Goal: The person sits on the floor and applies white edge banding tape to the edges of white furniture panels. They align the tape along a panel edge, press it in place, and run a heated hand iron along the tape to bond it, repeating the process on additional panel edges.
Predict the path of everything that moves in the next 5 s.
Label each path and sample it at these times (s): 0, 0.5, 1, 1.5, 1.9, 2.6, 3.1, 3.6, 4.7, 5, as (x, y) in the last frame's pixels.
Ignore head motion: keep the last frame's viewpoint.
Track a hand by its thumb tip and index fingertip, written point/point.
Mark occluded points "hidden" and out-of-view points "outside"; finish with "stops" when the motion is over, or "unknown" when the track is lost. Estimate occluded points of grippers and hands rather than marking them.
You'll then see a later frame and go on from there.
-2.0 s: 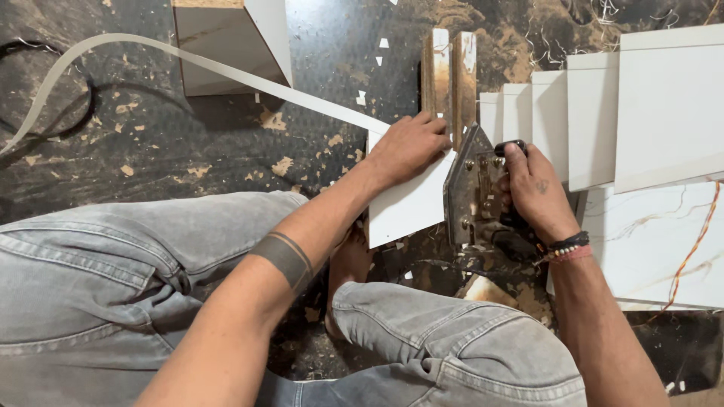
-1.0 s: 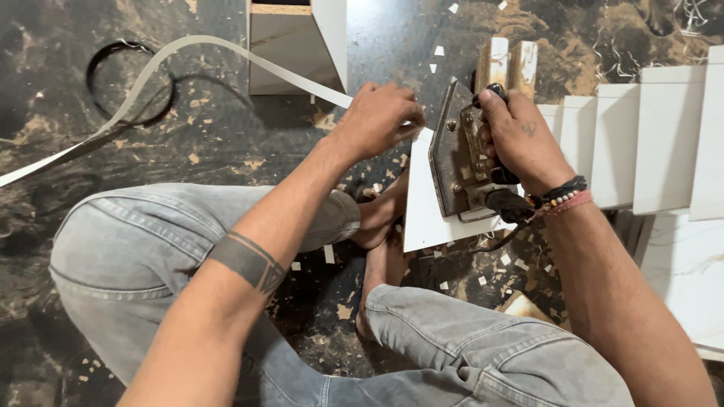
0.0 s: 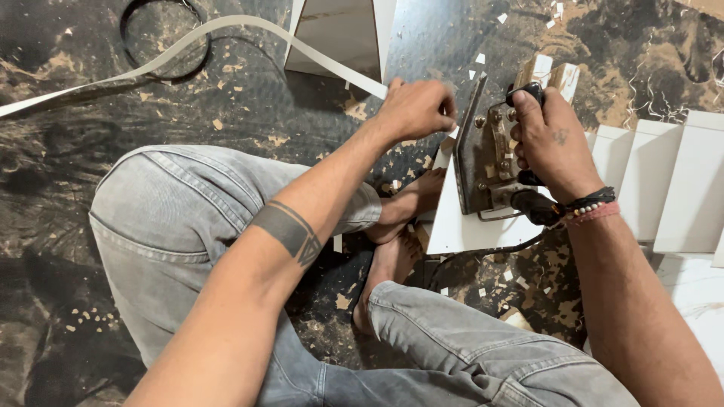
metal hand iron with black handle: (493, 153) (495, 154) (497, 154) (526, 178) (558, 209) (509, 184) (550, 208) (550, 320) hidden hidden
long white edge banding tape: (238, 20) (252, 84) (292, 159) stops
left hand: (456, 125)/(452, 117) (393, 94)/(396, 88) (458, 117)/(454, 120) (462, 130)/(459, 125) (460, 131)/(460, 125) (455, 128)/(454, 125) (458, 130)/(457, 124) (479, 155)/(493, 152) (494, 172)/(499, 165) (491, 170)/(496, 163)
right hand: (520, 95)/(522, 115) (519, 96)/(520, 114) (525, 96)/(521, 114) (559, 131)/(555, 146) (589, 167)/(586, 179) (520, 131)/(533, 143) (577, 165)/(582, 178) (563, 297)/(554, 299) (531, 195)/(534, 189) (534, 194)/(536, 186)

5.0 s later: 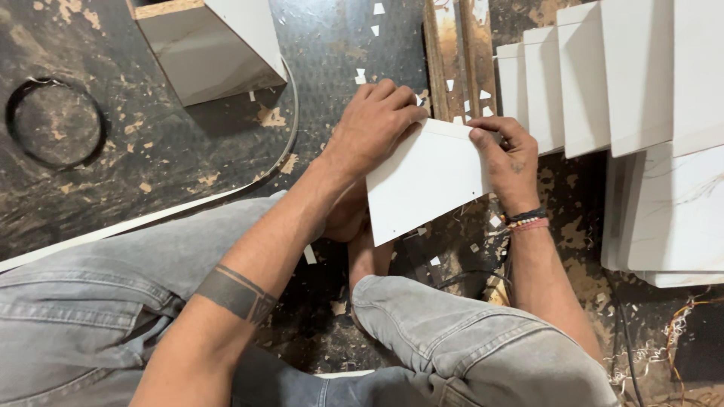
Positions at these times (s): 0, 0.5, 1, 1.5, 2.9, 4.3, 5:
left hand: (416, 126)/(420, 116) (379, 120)/(377, 108) (365, 124)/(369, 108) (375, 105)/(372, 96) (384, 88)/(366, 107) (391, 80)/(372, 109) (386, 84)/(371, 104)
right hand: (473, 132)/(473, 123) (472, 132)/(473, 125) (473, 134)/(471, 127) (374, 58)/(383, 73) (390, 61)/(396, 79) (501, 135)/(512, 144) (461, 95)/(462, 97)

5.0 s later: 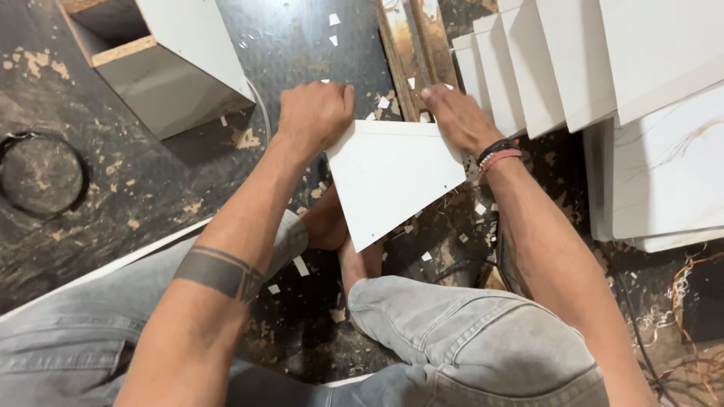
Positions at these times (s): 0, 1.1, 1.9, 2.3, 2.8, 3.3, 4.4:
long white edge banding tape: (158, 243) (158, 243) (158, 243) (247, 186) (203, 220) (356, 230) (396, 206)
left hand: (347, 89)/(337, 110) (349, 78)/(319, 103) (357, 118)/(365, 110) (272, 123)/(263, 119) (273, 126)/(268, 119) (377, 196)/(390, 171) (374, 226)/(382, 197)
right hand: (422, 89)/(427, 91) (459, 119)/(458, 109) (420, 127)/(420, 111) (465, 134)/(467, 126) (446, 166)/(453, 149) (473, 153)/(466, 137) (457, 150)/(467, 142)

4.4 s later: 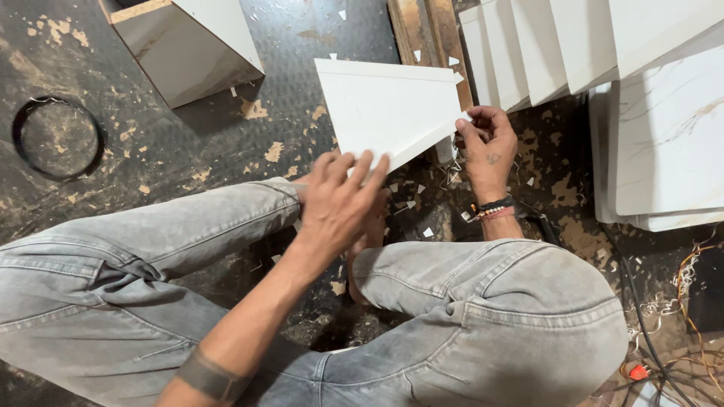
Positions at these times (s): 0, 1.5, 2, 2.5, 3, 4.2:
metal hand iron with black handle: hidden (521, 223) (514, 212) (490, 156) (468, 159) (428, 172)
long white edge banding tape: (396, 161) (324, 196) (314, 194) (314, 194) (309, 194) (278, 200)
left hand: (375, 187)/(383, 157) (410, 158)/(421, 151) (407, 154)/(418, 147) (408, 156)/(418, 148) (400, 167)/(401, 160) (358, 191)/(356, 184)
right hand: (460, 121)/(470, 112) (539, 203)/(553, 203) (535, 207)/(541, 207) (501, 104)/(512, 124) (465, 110)/(487, 121) (412, 130)/(442, 142)

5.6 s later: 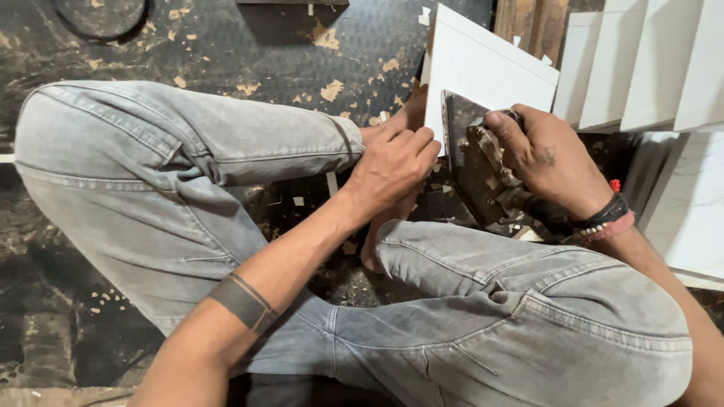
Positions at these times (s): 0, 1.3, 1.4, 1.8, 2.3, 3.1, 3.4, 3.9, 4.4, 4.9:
metal hand iron with black handle: (486, 164) (440, 171) (442, 171) (445, 171) (451, 171) (466, 164) (501, 157) (589, 167) (550, 239) (567, 231)
long white edge banding tape: (345, 138) (327, 130) (328, 129) (328, 135) (312, 121) (278, 88) stops
left hand: (425, 158)/(427, 150) (420, 148)/(415, 149) (422, 145)/(417, 146) (414, 148)/(408, 136) (417, 151)/(413, 134) (422, 149)/(413, 139) (426, 155)/(419, 147) (424, 158)/(417, 148) (431, 176)/(444, 142) (437, 158)/(441, 138)
right hand: (492, 117)/(504, 136) (475, 111)/(482, 149) (475, 111)/(480, 149) (476, 113)/(483, 149) (475, 115)/(479, 147) (481, 115)/(480, 141) (511, 112)/(517, 146) (606, 117)/(597, 154) (547, 220)/(546, 238) (533, 162)/(549, 141)

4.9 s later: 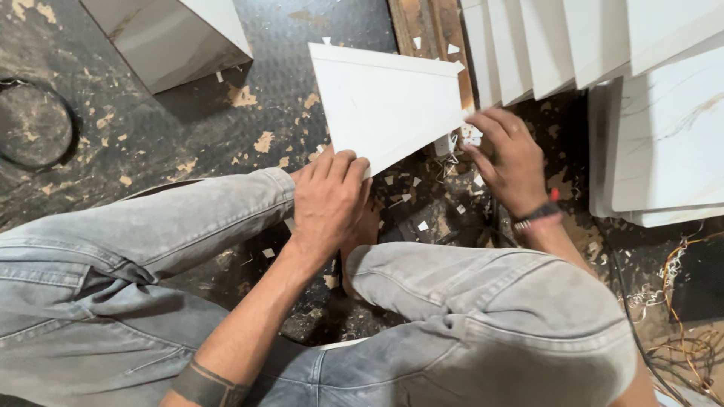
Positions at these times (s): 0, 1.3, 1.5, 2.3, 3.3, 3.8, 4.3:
left hand: (367, 180)/(363, 161) (357, 180)/(340, 156) (349, 178)/(336, 154) (353, 192)/(359, 147) (326, 229)/(353, 189) (313, 233)/(352, 193) (332, 225)/(351, 185)
right hand: (468, 151)/(475, 127) (455, 114)/(460, 105) (433, 69)/(437, 38) (431, 95)/(447, 45) (424, 94)/(450, 42) (404, 121)/(418, 72) (491, 76)/(467, 78)

